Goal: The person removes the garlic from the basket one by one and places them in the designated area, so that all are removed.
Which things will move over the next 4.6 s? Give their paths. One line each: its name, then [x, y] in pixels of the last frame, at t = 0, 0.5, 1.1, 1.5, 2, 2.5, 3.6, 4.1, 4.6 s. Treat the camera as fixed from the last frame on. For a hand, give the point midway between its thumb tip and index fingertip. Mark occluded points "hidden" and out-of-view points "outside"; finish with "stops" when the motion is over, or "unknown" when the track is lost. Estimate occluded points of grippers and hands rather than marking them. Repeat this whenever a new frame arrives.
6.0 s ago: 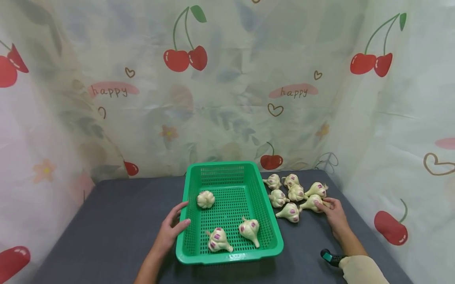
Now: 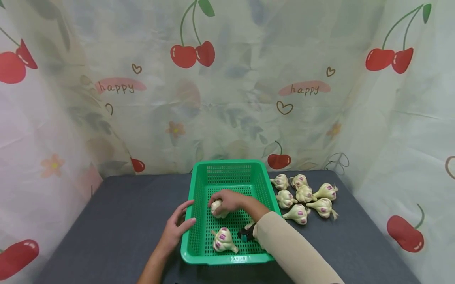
garlic bulb: [218, 208] [224, 201] [232, 187] [239, 179] [251, 170] [271, 168] [319, 171] [335, 184] [346, 196]
right hand: [213, 208] [217, 199] [226, 185] [235, 180] [250, 169] [268, 166] [316, 167] [332, 179] [343, 191]

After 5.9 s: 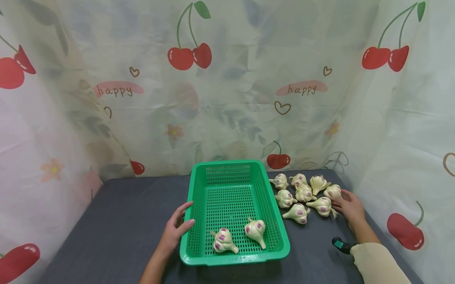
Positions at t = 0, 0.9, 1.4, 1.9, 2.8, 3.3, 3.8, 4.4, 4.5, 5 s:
garlic bulb: [255, 230] [255, 230] [255, 230] [255, 230] [255, 230] [255, 230] [253, 231] [245, 233] [244, 233] [241, 224]
right hand: [334, 191] [331, 179] [307, 165] [278, 166] [245, 188] [237, 206] [238, 224] [240, 228] [240, 228] [237, 219]

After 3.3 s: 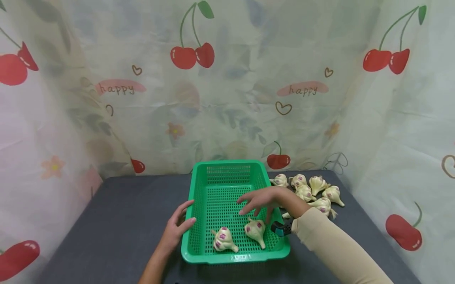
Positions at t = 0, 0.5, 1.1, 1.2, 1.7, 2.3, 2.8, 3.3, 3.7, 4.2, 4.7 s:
garlic bulb: [255, 230] [253, 230] [245, 233] [244, 232] [241, 223] [240, 210] [246, 195] [260, 181] [275, 177] [294, 180] [318, 185]
right hand: [238, 206] [238, 223] [241, 227] [240, 227] [238, 218] [239, 204] [245, 190] [260, 176] [274, 172] [294, 174] [316, 180]

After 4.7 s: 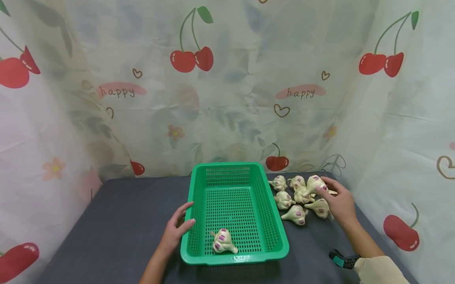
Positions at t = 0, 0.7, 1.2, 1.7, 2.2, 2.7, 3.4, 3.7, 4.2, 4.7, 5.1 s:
garlic bulb: [316, 185] [337, 197] [345, 207] [342, 213] stops
right hand: [315, 181] [337, 192] [342, 200] [337, 205] [337, 204] [338, 195] [309, 174] [291, 168] [266, 166] [249, 169] [230, 180]

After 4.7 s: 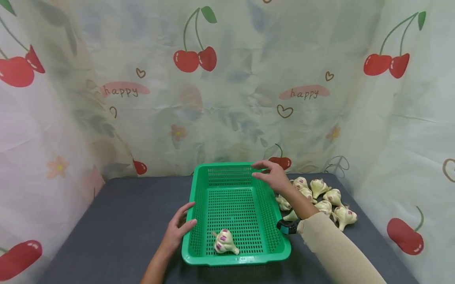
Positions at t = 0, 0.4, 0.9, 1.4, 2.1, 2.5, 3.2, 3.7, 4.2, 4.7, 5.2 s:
garlic bulb: [224, 241] [224, 241] [224, 241] [224, 241] [222, 246] [222, 240] [228, 221] [232, 213] [242, 202] [261, 191] [282, 192]
right hand: [252, 169] [232, 180] [220, 199] [217, 220] [216, 241] [219, 238] [222, 218] [227, 209] [237, 196] [255, 185] [275, 187]

